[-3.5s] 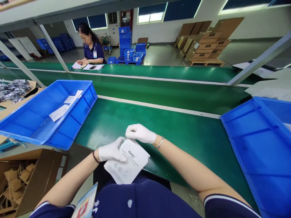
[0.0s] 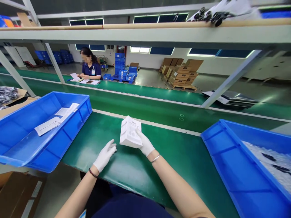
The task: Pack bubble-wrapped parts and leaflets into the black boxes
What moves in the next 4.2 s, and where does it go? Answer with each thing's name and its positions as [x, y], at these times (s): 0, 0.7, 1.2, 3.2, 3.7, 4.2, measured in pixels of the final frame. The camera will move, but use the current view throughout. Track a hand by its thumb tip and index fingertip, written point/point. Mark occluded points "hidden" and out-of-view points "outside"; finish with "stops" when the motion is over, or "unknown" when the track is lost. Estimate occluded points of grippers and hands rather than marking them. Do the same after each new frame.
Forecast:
bunch of bubble-wrapped black parts: hidden hidden hidden hidden [249, 149] [275, 130]
left hand: [115, 146]/[114, 140] [113, 152]/[115, 147] [112, 152]/[114, 147] unknown

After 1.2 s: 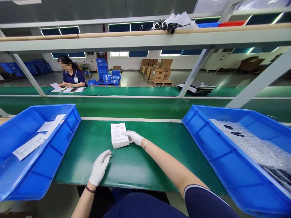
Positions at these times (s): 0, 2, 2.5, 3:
bunch of bubble-wrapped black parts: hidden hidden [216, 125] [226, 107]

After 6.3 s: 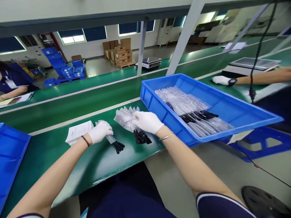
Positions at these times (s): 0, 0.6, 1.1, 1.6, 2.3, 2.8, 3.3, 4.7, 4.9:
bunch of bubble-wrapped black parts: [110, 137] [103, 133] stops
bunch of bubble-wrapped black parts: [132, 124] [116, 130] stops
bunch of bubble-wrapped black parts: hidden hidden hidden [185, 108] [184, 109] [191, 86] [133, 111] [132, 120] [132, 122]
left hand: [108, 132]/[111, 136] [103, 125]/[109, 120] [121, 127]/[122, 127] [123, 127]/[123, 126] [123, 127]/[123, 126] [123, 127]/[122, 126] [123, 127]/[121, 127] [135, 121]/[137, 112] [143, 118]/[143, 118]
right hand: [134, 121]/[136, 120] [124, 118]/[122, 116] [166, 99]/[166, 98] [176, 112]/[188, 102] [181, 111]/[185, 109] [194, 88]/[199, 91] [131, 113]/[135, 114] [139, 116]/[136, 112] [139, 125]/[137, 122]

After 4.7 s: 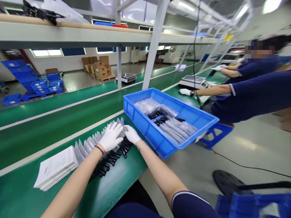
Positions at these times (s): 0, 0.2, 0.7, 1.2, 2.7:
bunch of bubble-wrapped black parts: [168, 111] [168, 111] [169, 110] [169, 109] [127, 129]
left hand: [122, 138]/[123, 128] [129, 134]/[130, 133] [131, 136]/[129, 134] [132, 136]/[129, 134] [99, 156]/[93, 148]
right hand: [126, 132]/[122, 128] [126, 142]/[124, 139] [167, 110]/[169, 110] [168, 109]/[171, 109] [108, 135]/[106, 133]

